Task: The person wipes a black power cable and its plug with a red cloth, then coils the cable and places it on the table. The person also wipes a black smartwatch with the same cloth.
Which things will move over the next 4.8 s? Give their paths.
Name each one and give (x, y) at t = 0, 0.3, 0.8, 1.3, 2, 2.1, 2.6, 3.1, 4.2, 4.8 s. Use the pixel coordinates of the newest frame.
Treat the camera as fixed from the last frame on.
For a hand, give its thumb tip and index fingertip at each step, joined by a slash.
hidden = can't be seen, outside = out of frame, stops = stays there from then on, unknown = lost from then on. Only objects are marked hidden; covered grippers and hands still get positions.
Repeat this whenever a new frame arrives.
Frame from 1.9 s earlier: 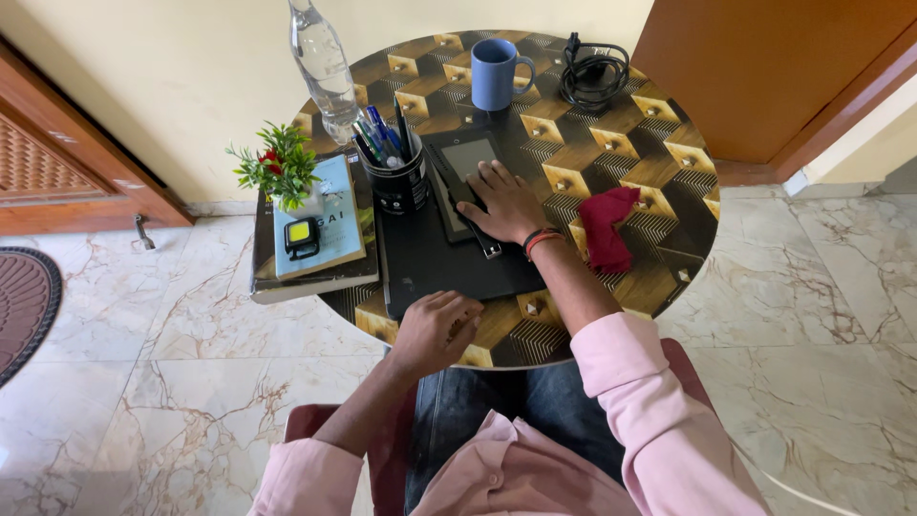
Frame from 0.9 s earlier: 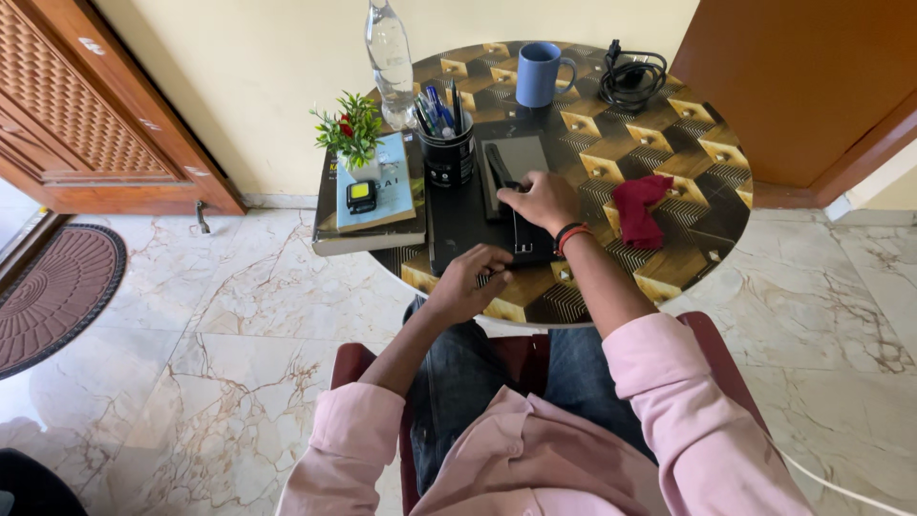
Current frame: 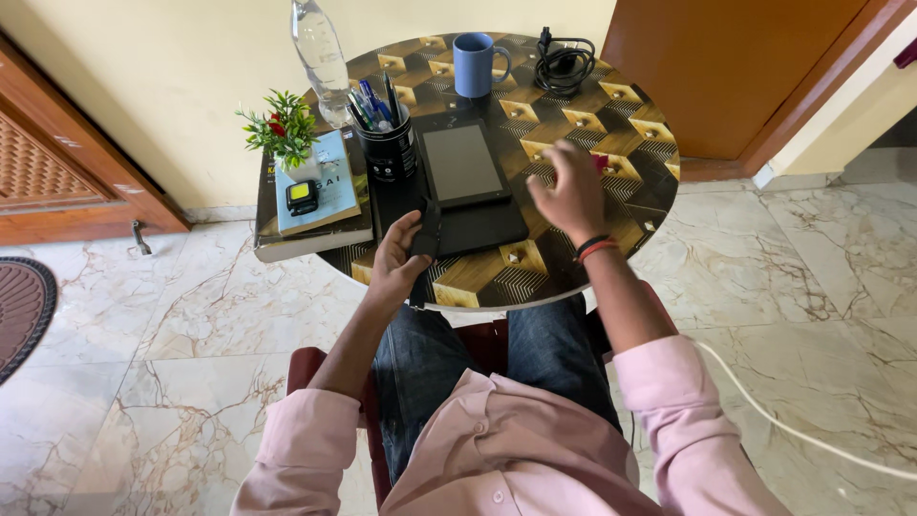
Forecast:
black smartwatch: (424, 245) (431, 249) (423, 255) (427, 258) (430, 263) (439, 264) (450, 287) (466, 292) (473, 276) (357, 276)
red cloth: (600, 163) (565, 175) (577, 186) (577, 208) (553, 223) (532, 234) (434, 304) (459, 307) (559, 272) (566, 218)
left hand: (427, 258)/(420, 214) (432, 266)/(438, 221) (430, 255)/(432, 237) (434, 259)/(434, 240) (436, 264)/(438, 246) (445, 270)/(447, 252) (463, 268)/(467, 259) (482, 266)/(487, 259) (476, 255)/(481, 232) (349, 264)/(340, 204)
right hand: (533, 175)/(547, 151) (558, 196)/(573, 171) (609, 175)/(592, 164) (602, 199)/(599, 179) (556, 188)/(557, 187) (537, 202)/(544, 193) (478, 299)/(466, 248) (493, 273)/(477, 233) (519, 245)/(519, 222) (564, 189)/(570, 163)

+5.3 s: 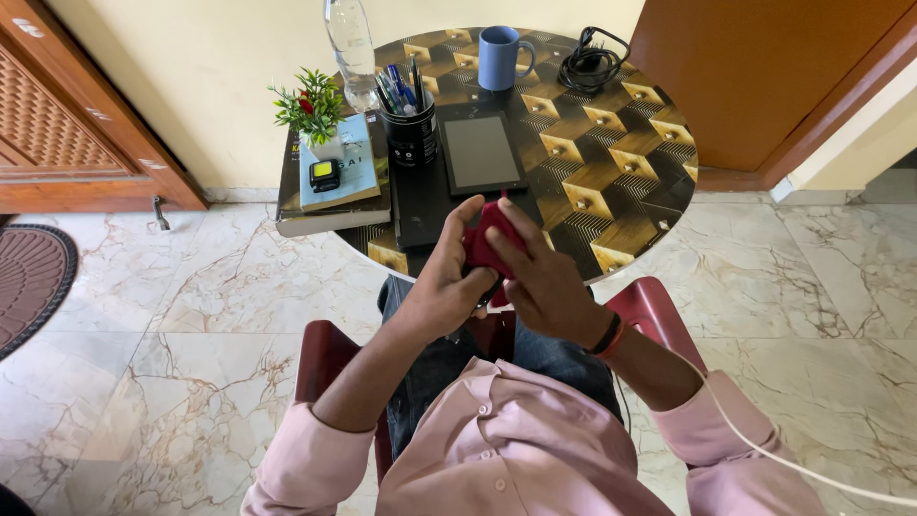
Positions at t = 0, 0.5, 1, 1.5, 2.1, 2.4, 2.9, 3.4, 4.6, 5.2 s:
black smartwatch: (477, 275) (490, 286) (491, 274) (491, 268) (470, 248) (482, 258) (491, 263) (503, 262) (492, 260) (469, 250)
red cloth: (490, 241) (506, 258) (529, 241) (542, 232) (519, 298) (536, 286) (518, 297) (560, 272) (615, 206) (571, 265)
left hand: (487, 274)/(479, 206) (501, 286)/(499, 225) (495, 276)/(496, 227) (505, 268)/(508, 254) (486, 242)/(487, 230) (497, 255)/(472, 233) (507, 268)/(485, 221) (521, 267)/(514, 259) (500, 262)/(497, 265) (477, 236)/(481, 248)
right hand: (516, 275)/(506, 220) (523, 254)/(515, 228) (547, 229)/(534, 208) (565, 227)/(549, 199) (522, 259)/(499, 243) (550, 261)/(512, 220) (514, 263)/(502, 240) (561, 231)/(548, 221) (649, 201)/(674, 150) (581, 275)/(602, 228)

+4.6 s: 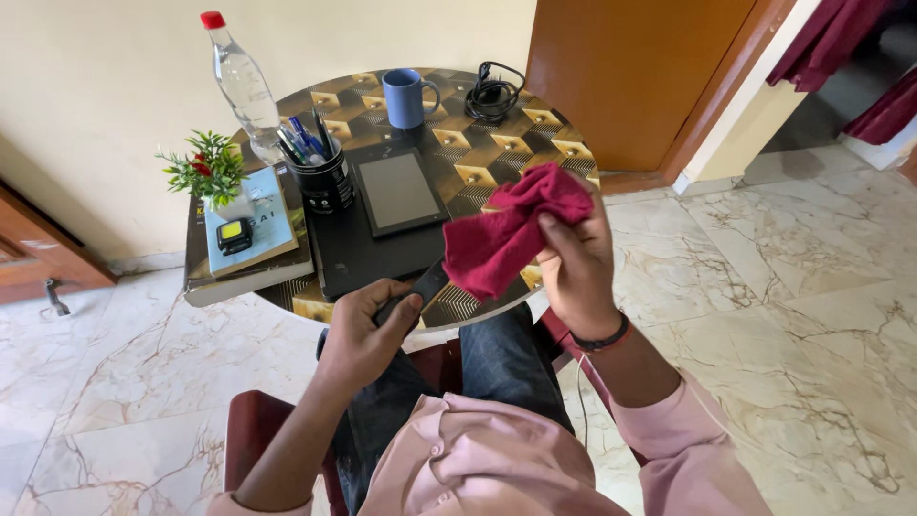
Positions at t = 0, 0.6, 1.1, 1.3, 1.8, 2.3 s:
black smartwatch: (411, 297) (386, 290) (412, 333) (416, 333) (417, 321) (411, 320)
red cloth: (513, 229) (478, 294) (421, 305) (426, 302) (436, 269) (467, 232)
left hand: (418, 298)/(418, 301) (391, 276)/(399, 286) (407, 300)/(429, 309) (415, 308)/(434, 310) (414, 304)/(432, 288) (409, 307)/(431, 292)
right hand: (541, 221)/(554, 172) (490, 301)/(497, 256) (428, 313)/(421, 275) (431, 300)/(422, 272) (438, 265)/(436, 244) (482, 231)/(471, 212)

